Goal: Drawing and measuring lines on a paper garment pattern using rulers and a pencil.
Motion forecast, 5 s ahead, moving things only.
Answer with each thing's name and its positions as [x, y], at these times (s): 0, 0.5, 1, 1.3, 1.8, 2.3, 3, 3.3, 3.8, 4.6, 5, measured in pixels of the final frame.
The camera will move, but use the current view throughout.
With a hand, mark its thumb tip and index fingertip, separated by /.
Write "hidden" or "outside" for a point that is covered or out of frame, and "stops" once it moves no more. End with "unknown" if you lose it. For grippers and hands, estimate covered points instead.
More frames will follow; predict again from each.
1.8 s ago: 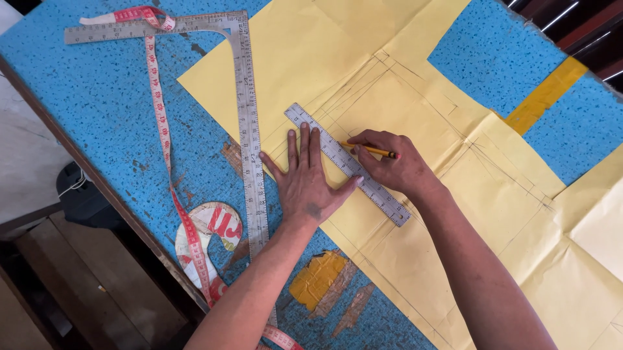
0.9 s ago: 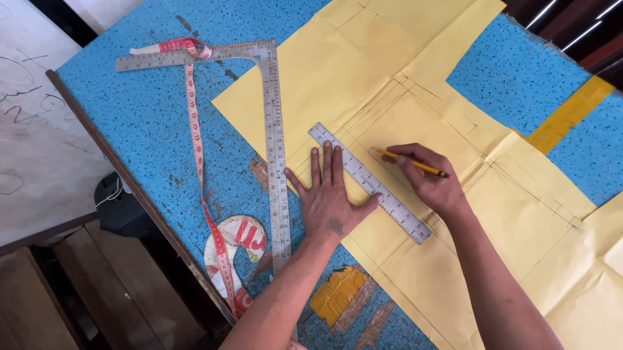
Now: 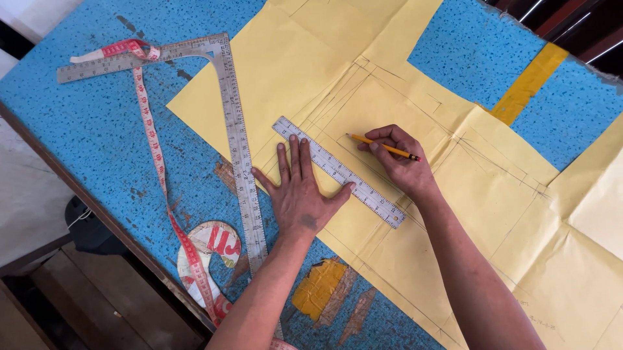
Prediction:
short straight metal ruler: [339, 172] [339, 173] [339, 172] [339, 173] [331, 171] [338, 173] [359, 206] [357, 202] [357, 208] [359, 203] [365, 192]
yellow pencil: [384, 147] [383, 148] [383, 148] [363, 150] [323, 135] [438, 212] [406, 213] [357, 157] [354, 145] [350, 142] [351, 140]
left hand: [355, 183]/[305, 141] [355, 183]/[304, 141] [355, 183]/[304, 141] [355, 184]/[304, 142] [350, 184]/[301, 141] [350, 184]/[299, 140] [360, 202]/[320, 163] [360, 202]/[319, 164] [357, 203]/[320, 167] [360, 210]/[326, 166] [369, 200]/[330, 162]
right hand: [373, 147]/[366, 136] [372, 148]/[365, 137] [372, 148]/[366, 136] [351, 152]/[345, 136] [312, 134]/[303, 122] [418, 212]/[408, 204] [391, 204]/[382, 190] [342, 158]/[333, 147] [335, 144]/[330, 144] stops

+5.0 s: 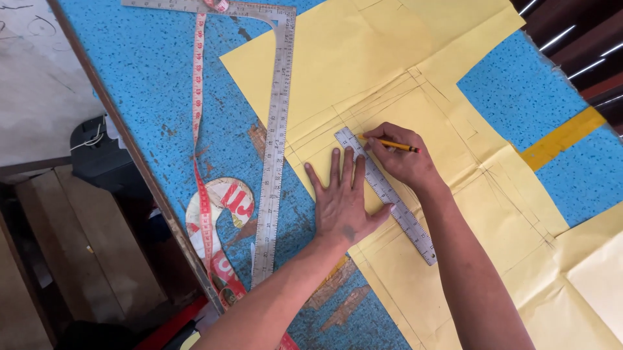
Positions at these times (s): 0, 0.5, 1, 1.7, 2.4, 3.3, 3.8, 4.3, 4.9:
short straight metal ruler: [387, 195] [388, 196] [390, 195] [360, 169] [356, 169] [360, 162] [361, 163] [365, 161] [370, 192]
yellow pencil: [388, 143] [388, 153] [431, 220] [411, 193] [363, 123] [365, 116] [365, 118] [419, 163] [429, 336]
left hand: [391, 203]/[362, 158] [397, 206]/[362, 158] [396, 207]/[362, 159] [362, 177]/[335, 129] [356, 176]/[333, 128] [363, 169]/[336, 124] [366, 169]/[337, 124] [369, 170]/[336, 121] [366, 198]/[381, 140]
right hand: [372, 141]/[363, 138] [373, 149]/[366, 141] [413, 216]/[408, 202] [390, 184]/[389, 169] [346, 116]/[339, 108] [349, 114]/[341, 109] [350, 117]/[342, 111] [402, 164]/[395, 164] [409, 322]/[437, 302]

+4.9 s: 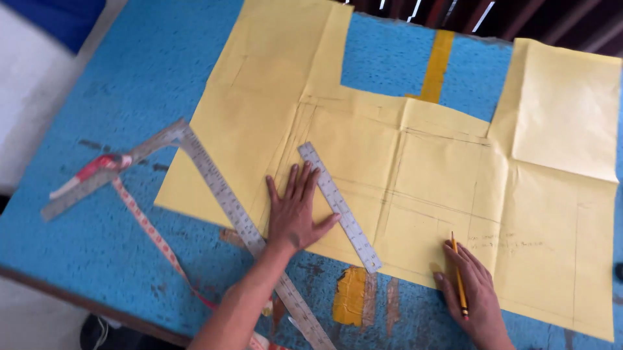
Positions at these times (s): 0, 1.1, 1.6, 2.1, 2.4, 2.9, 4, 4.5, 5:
short straight metal ruler: [340, 206] [369, 204] [368, 197] [278, 136] [249, 134] stops
yellow pencil: [458, 275] [439, 245] [444, 228] [329, 310] [321, 307] [315, 303] [335, 296] [365, 308] [397, 293]
L-shaped metal square ruler: [226, 197] [226, 197] [226, 197] [221, 189] [222, 190] [225, 190] [245, 146] [366, 153] [372, 165]
left hand: [340, 213]/[316, 167] [368, 214]/[376, 158] [363, 209]/[372, 158] [267, 141]/[250, 117] [222, 170]/[192, 164] [221, 166]/[192, 163] [239, 114]/[212, 106] [379, 111]/[362, 86] [364, 224]/[375, 161]
right hand: [439, 277]/[445, 246] [431, 237]/[438, 230] [439, 221]/[434, 207] [304, 333]/[324, 308] [297, 318]/[315, 309] [292, 314]/[310, 306] [310, 304]/[327, 294] [338, 307]/[362, 300] [380, 292]/[383, 279]

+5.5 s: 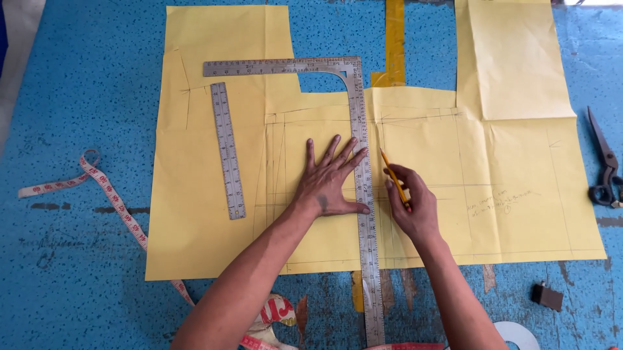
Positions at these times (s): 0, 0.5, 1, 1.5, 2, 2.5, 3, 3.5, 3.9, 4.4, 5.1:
short straight metal ruler: [228, 150] [228, 150] [228, 150] [228, 150] [228, 150] [228, 150] [224, 152] [245, 150] [309, 237] [299, 232] [298, 232]
yellow pencil: [395, 181] [382, 148] [380, 144] [385, 147] [379, 146] [420, 312] [389, 249] [432, 225] [446, 246] [388, 290] [372, 277]
L-shaped metal square ruler: [361, 151] [362, 150] [362, 147] [362, 149] [361, 146] [359, 146] [362, 151] [377, 127] [380, 126] [384, 131] [384, 131]
left hand: [372, 215]/[365, 149] [372, 214]/[368, 150] [371, 215]/[367, 151] [370, 215]/[367, 149] [370, 214]/[364, 148] [365, 212]/[357, 146] [235, 169]/[208, 161] [232, 180]/[225, 167] [285, 237]/[294, 229] [281, 233]/[293, 222] [280, 232]/[293, 222]
right hand: [387, 180]/[391, 165] [377, 151]/[378, 134] [376, 149]/[376, 134] [380, 151]/[380, 133] [375, 151]/[373, 137] [409, 316]/[397, 297] [362, 266]/[377, 250] [408, 240]/[420, 221] [419, 250]/[445, 236] [379, 285]/[377, 262] [363, 273]/[362, 250]

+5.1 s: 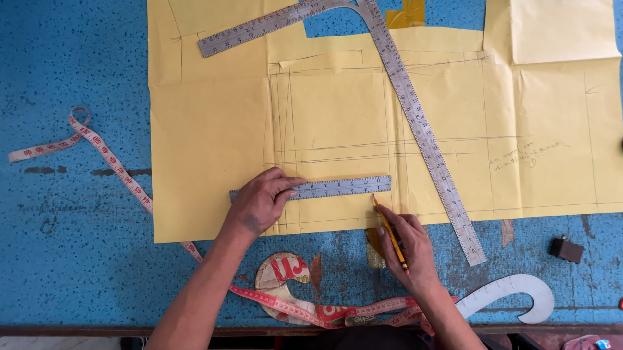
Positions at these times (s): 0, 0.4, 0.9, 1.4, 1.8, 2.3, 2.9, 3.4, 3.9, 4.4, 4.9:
short straight metal ruler: [311, 191] [310, 191] [310, 191] [303, 113] [305, 99] [307, 97] [307, 98] [290, 103] [193, 132] stops
yellow pencil: [390, 233] [388, 234] [386, 235] [420, 217] [406, 175] [383, 135] [379, 135] [424, 167] [423, 236] [451, 203] [398, 153]
L-shaped metal square ruler: [401, 83] [401, 83] [401, 83] [401, 83] [401, 83] [401, 83] [401, 83] [398, 73] [386, 96] [364, 107] [351, 101]
left hand: [291, 191]/[304, 180] [292, 192]/[305, 181] [292, 193]/[304, 181] [285, 115]/[297, 104] [290, 99]/[299, 90] [293, 100]/[302, 91] [292, 99]/[302, 91] [268, 109]/[278, 100] [287, 149]/[274, 121] [370, 178]/[369, 114] [362, 167]/[353, 110]
right hand: [381, 230]/[379, 206] [380, 230]/[379, 207] [379, 230]/[375, 207] [410, 208]/[403, 192] [393, 170]/[393, 151] [373, 132]/[373, 114] [367, 128]/[369, 111] [411, 152]/[407, 133] [407, 235]/[416, 210] [448, 196]/[444, 173] [387, 148]/[392, 129]

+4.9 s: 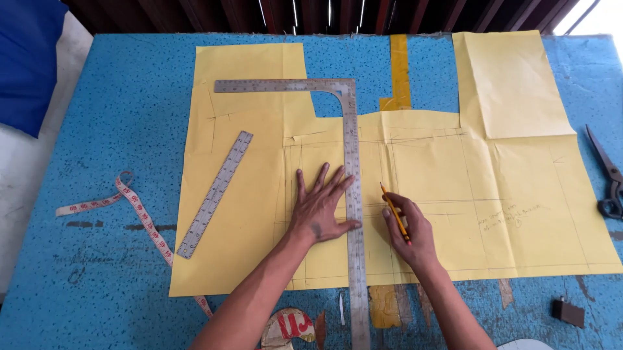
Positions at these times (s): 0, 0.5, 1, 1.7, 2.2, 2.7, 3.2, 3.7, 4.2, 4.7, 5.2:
yellow pencil: [394, 214] [379, 198] [376, 198] [382, 200] [369, 166] outside [437, 300] [438, 288] stops
L-shaped metal square ruler: [352, 168] [353, 166] [355, 162] [354, 163] [354, 165] [355, 160] [352, 164] [372, 157] [383, 159] stops
left hand: [362, 226]/[354, 177] [363, 228]/[355, 176] [364, 234]/[357, 180] [362, 234]/[358, 180] [361, 232]/[358, 180] [361, 236]/[357, 179] [359, 241]/[353, 205] [391, 246]/[382, 200] [393, 246]/[390, 199] [397, 248]/[392, 199] [397, 255]/[393, 200]
right hand: [384, 209]/[388, 193] [372, 195]/[369, 179] [371, 197]/[366, 184] [374, 199]/[374, 181] [365, 170]/[364, 155] outside/[420, 327] [430, 295]/[423, 281] [430, 281]/[425, 262] stops

